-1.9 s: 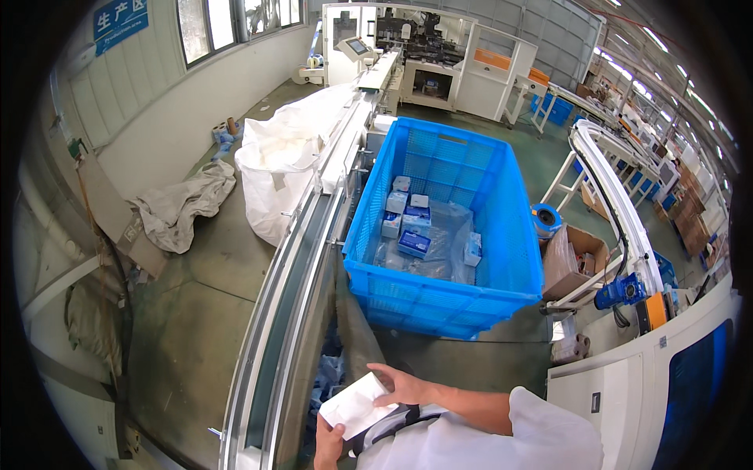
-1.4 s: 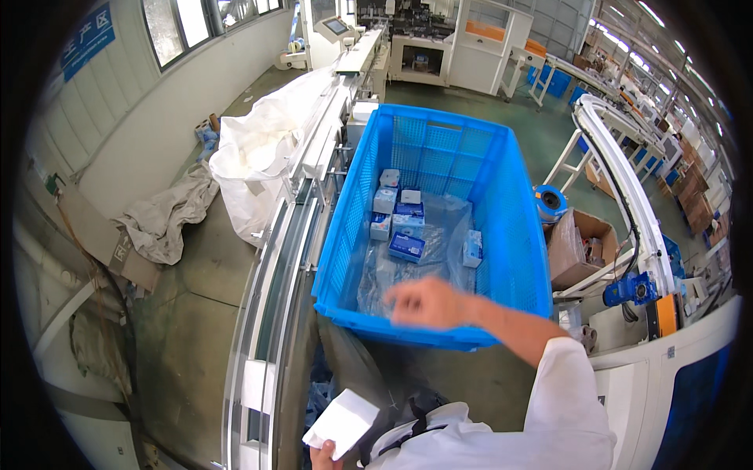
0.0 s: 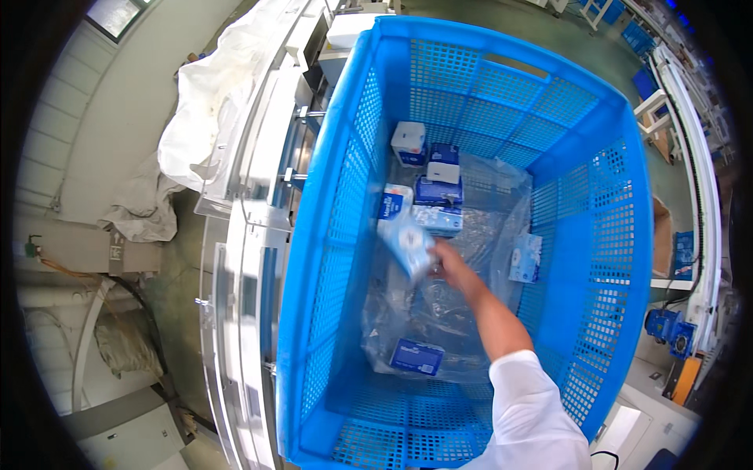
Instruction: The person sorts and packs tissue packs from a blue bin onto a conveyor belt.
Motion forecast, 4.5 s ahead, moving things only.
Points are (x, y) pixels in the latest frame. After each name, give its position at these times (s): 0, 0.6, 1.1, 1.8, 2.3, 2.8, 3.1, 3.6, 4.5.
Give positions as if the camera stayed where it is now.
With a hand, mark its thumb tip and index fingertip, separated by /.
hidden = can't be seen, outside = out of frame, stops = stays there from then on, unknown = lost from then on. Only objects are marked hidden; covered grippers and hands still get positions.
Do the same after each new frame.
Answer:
light blue tissue pack: (408, 244) (437, 331) stops
light blue tissue pack: (438, 220) (421, 300) (391, 329) stops
light blue tissue pack: (526, 257) (526, 257) (500, 264) (462, 292) stops
left hand: outside outside outside outside outside outside outside outside/(242, 465) outside
right hand: (430, 243)/(433, 235) (460, 276)/(465, 262) (496, 274)/(510, 256) (453, 204)/(455, 182) (492, 246)/(494, 235) outside outside (243, 468)/(247, 461) (532, 429)/(533, 417)

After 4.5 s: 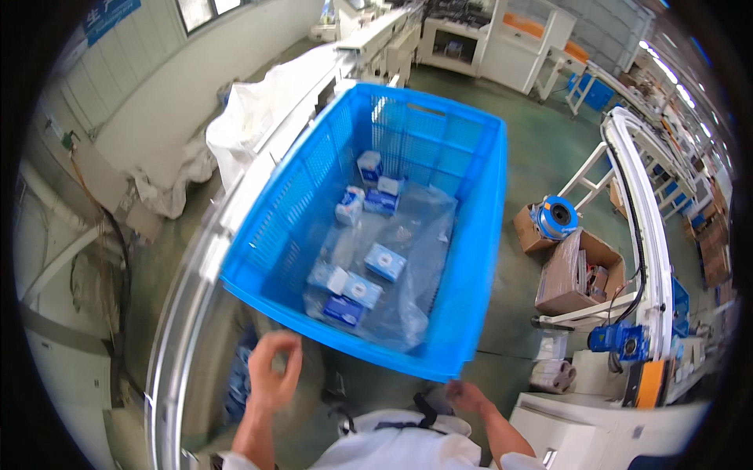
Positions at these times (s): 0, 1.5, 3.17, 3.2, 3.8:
white floral tissue pack with blue label: (349, 204) (353, 202) (513, 409) (515, 415) outside
white floral tissue pack with blue label: (369, 166) (370, 170) (513, 361) (511, 370) outside
left hand: (294, 348)/(293, 340) (360, 220)/(341, 213) (520, 423)/(487, 410) (519, 428)/(489, 416) outside
right hand: (448, 395)/(450, 387) (378, 173)/(360, 163) (544, 336)/(483, 358) (538, 343)/(486, 367) outside

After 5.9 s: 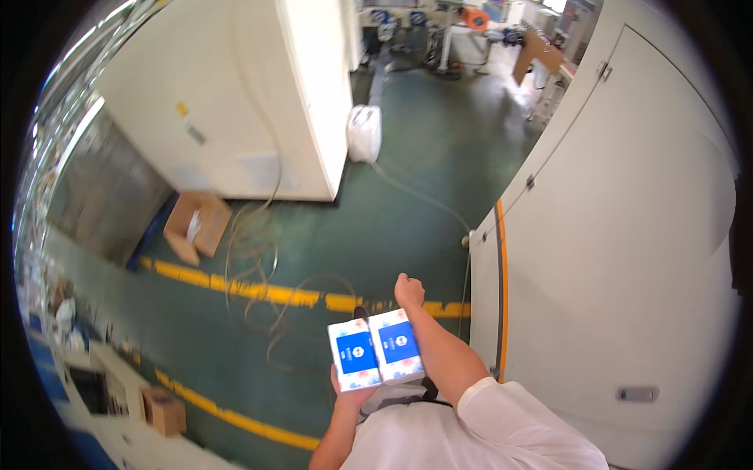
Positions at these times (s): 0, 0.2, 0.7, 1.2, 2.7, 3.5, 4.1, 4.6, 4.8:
white floral tissue pack with blue label: (354, 354) (352, 225) (445, 96) (498, 72) (650, 135) (653, 93) hidden hidden hidden
white floral tissue pack with blue label: (397, 345) (399, 216) (473, 87) (519, 70) (653, 134) (655, 96) hidden hidden hidden
left hand: (337, 358)/(361, 344) (349, 234)/(367, 226) (431, 102)/(445, 107) (484, 72)/(490, 77) (643, 141)/(642, 142) (647, 107)/(650, 107) (558, 109)/(557, 112) (415, 143)/(409, 150) (404, 213)/(401, 219)
right hand: (406, 273)/(403, 283) (436, 151)/(425, 158) (476, 111)/(476, 114) (514, 92)/(509, 93) (649, 153)/(651, 155) (645, 114)/(646, 115) (554, 109)/(554, 115) (409, 122)/(412, 122) (384, 154)/(388, 153)

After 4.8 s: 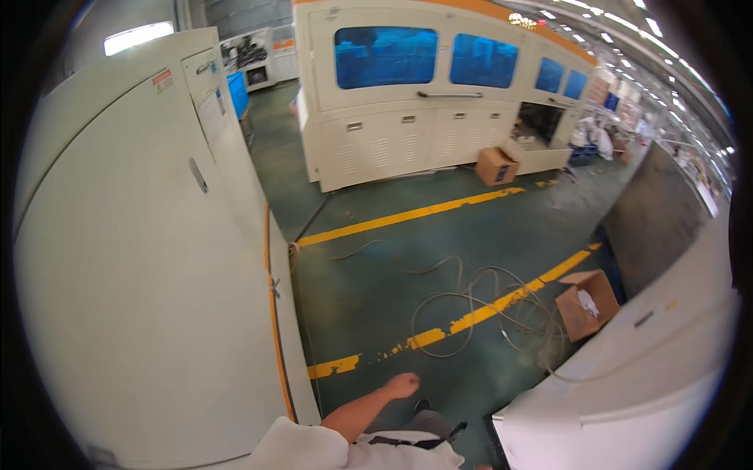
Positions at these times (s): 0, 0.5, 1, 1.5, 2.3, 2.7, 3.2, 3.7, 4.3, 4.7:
light blue tissue pack: hidden hidden hidden hidden (229, 113) (229, 113) (226, 118) (226, 120) (204, 87) (191, 100)
left hand: (416, 384)/(417, 382) (321, 311)/(320, 313) (307, 152)/(307, 156) (257, 137)/(256, 139) (212, 115)/(212, 117) (200, 105)/(200, 106) (197, 98)/(197, 99) (200, 97)/(200, 97) (202, 89)/(200, 92) (187, 101)/(187, 104)
right hand: (472, 458)/(469, 462) (435, 228)/(433, 227) (379, 199)/(380, 200) (271, 140)/(271, 142) (234, 81)/(234, 81) (230, 97)/(231, 97) (229, 119)/(232, 117) (229, 121)/(232, 119) (209, 85)/(208, 86) (197, 92)/(196, 96)

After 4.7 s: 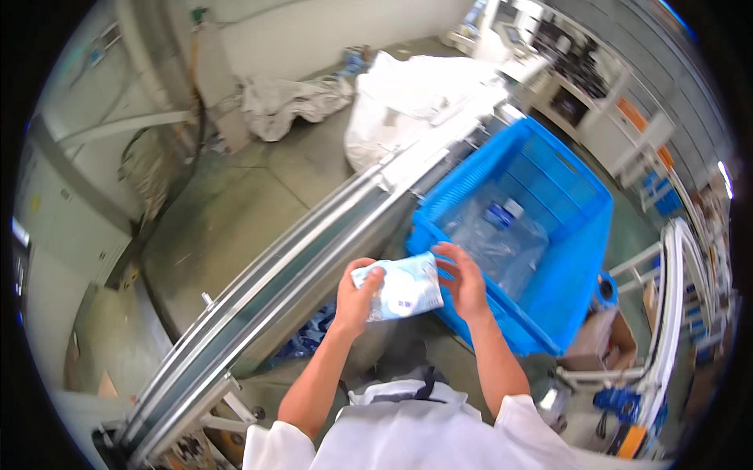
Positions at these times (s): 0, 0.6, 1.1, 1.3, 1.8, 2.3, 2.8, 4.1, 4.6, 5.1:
light blue tissue pack: (399, 288) (369, 343) (469, 387) (465, 387) (373, 386) (339, 340) (364, 312) (377, 366) (275, 369) (224, 376)
left hand: (381, 269)/(374, 262) (370, 361)/(339, 341) (442, 392)/(440, 375) (443, 410)/(442, 385) (358, 407)/(359, 384) (318, 359)/(311, 348) (335, 336)/(324, 329) (356, 385)/(332, 358) (266, 381)/(254, 349) (214, 389)/(210, 372)
right hand: (465, 255)/(450, 250) (386, 328)/(387, 328) (419, 328)/(421, 326) (405, 382)/(401, 381) (342, 315)/(347, 323) (363, 339)/(367, 304) (381, 308)/(411, 272) (413, 328)/(395, 309) (361, 310)/(354, 302) (243, 337)/(237, 343)

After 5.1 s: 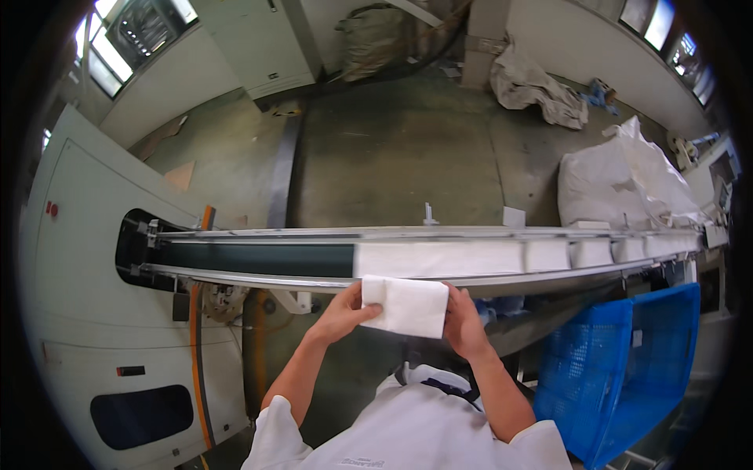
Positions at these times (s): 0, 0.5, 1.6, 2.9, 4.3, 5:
light blue tissue pack: hidden hidden (624, 331) (564, 373) (551, 397) (549, 405)
light blue tissue pack: (404, 307) (361, 256) hidden hidden hidden hidden
left hand: (377, 308)/(378, 285) (338, 258)/(323, 264) (613, 329)/(610, 318) (536, 395)/(538, 367) (490, 330)/(488, 316) (500, 321)/(490, 318)
right hand: (462, 288)/(435, 282) (464, 271)/(457, 263) (621, 351)/(628, 334) (550, 383)/(551, 382) (571, 395)/(581, 381) (560, 420)/(576, 401)

